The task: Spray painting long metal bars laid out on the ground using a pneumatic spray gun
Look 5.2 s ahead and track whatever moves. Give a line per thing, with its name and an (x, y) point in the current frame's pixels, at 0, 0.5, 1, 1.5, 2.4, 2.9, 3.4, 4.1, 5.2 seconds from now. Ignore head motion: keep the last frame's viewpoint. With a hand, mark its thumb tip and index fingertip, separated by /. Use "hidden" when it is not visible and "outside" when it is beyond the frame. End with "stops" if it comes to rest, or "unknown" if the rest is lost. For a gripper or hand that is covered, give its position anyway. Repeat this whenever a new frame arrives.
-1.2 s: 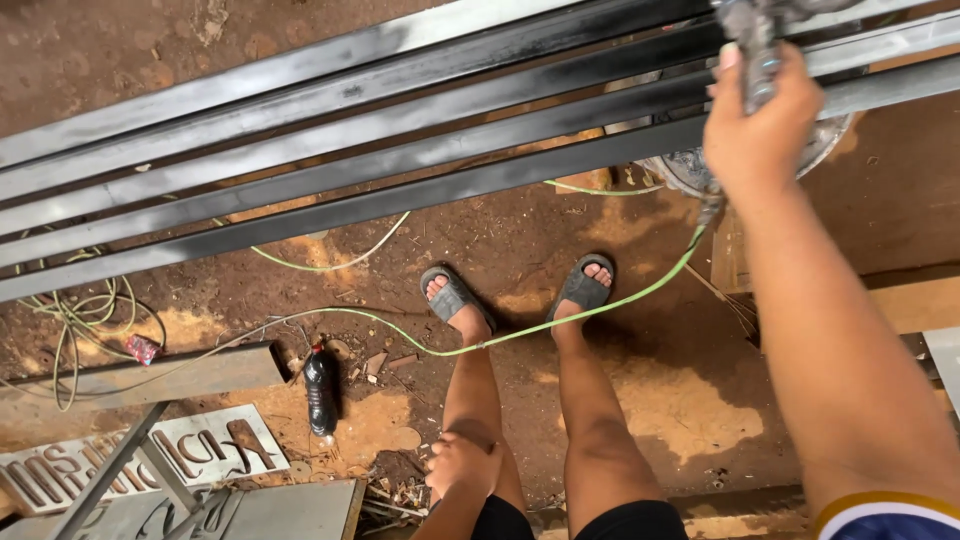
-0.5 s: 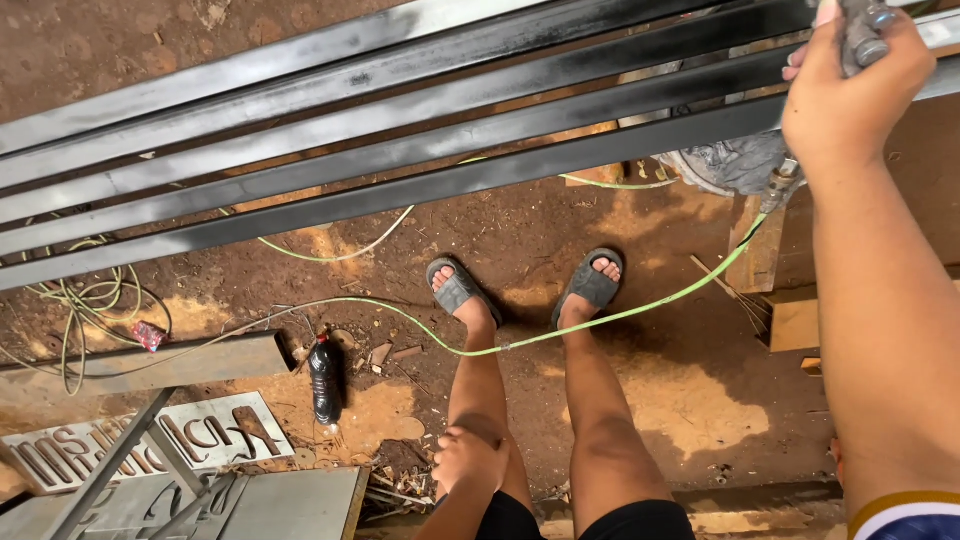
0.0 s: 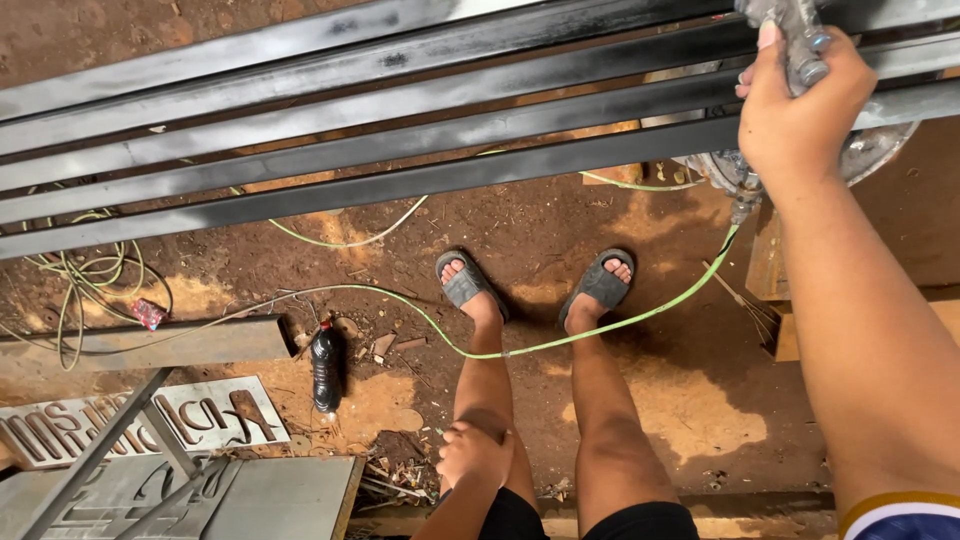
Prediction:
gray metal pneumatic spray gun: (798, 42) (698, 65) (608, 73) (539, 85) (520, 88) (626, 67) (719, 58) (820, 53) outside
right hand: (772, 26)/(766, 55) (671, 57)/(677, 86) (585, 71)/(598, 101) (514, 83)/(530, 109) (491, 87)/(507, 115) (601, 58)/(607, 91) (689, 48)/(691, 84) (797, 32)/(789, 73) outside

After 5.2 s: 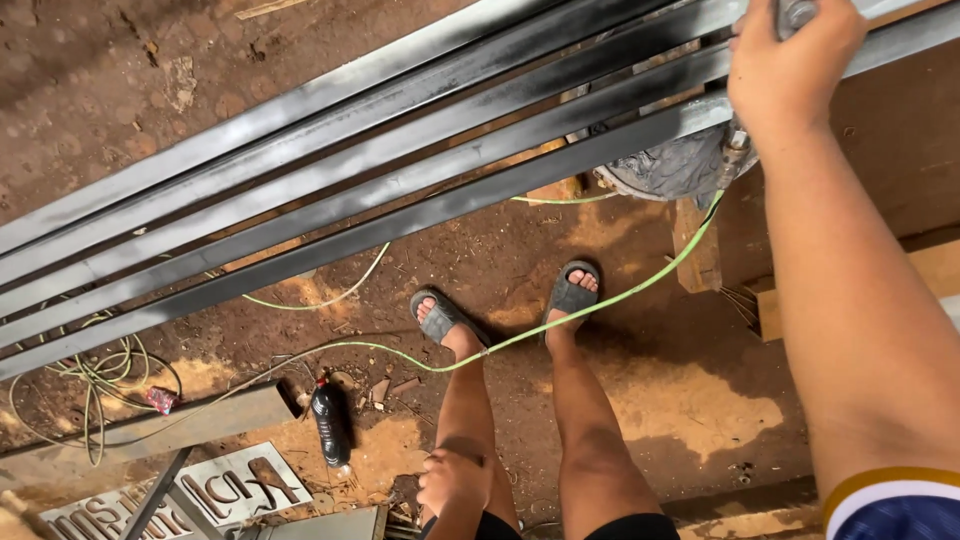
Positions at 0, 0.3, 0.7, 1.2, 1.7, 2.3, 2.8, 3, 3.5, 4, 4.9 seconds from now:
gray metal pneumatic spray gun: (792, 18) (791, 14) (748, 21) (685, 44) (608, 66) (512, 95) (438, 118) (406, 133) (337, 152) (314, 142) (461, 79)
left hand: (493, 458)/(430, 458) (492, 459)/(431, 458) (494, 459)/(430, 459) (494, 460)/(431, 458) (492, 462)/(429, 462) (487, 462)/(427, 464) (487, 465)/(427, 465) (487, 464)/(427, 465) (486, 465)/(426, 466) (433, 485)/(420, 499) (439, 470)/(429, 500)
right hand: outside/(755, 9) outside outside/(724, 6) (654, 14)/(647, 11) (571, 33)/(578, 78) (476, 76)/(495, 118) (411, 110)/(433, 141) (380, 128)/(403, 151) (312, 155)/(341, 175) (288, 146)/(326, 167) (436, 78)/(459, 112)

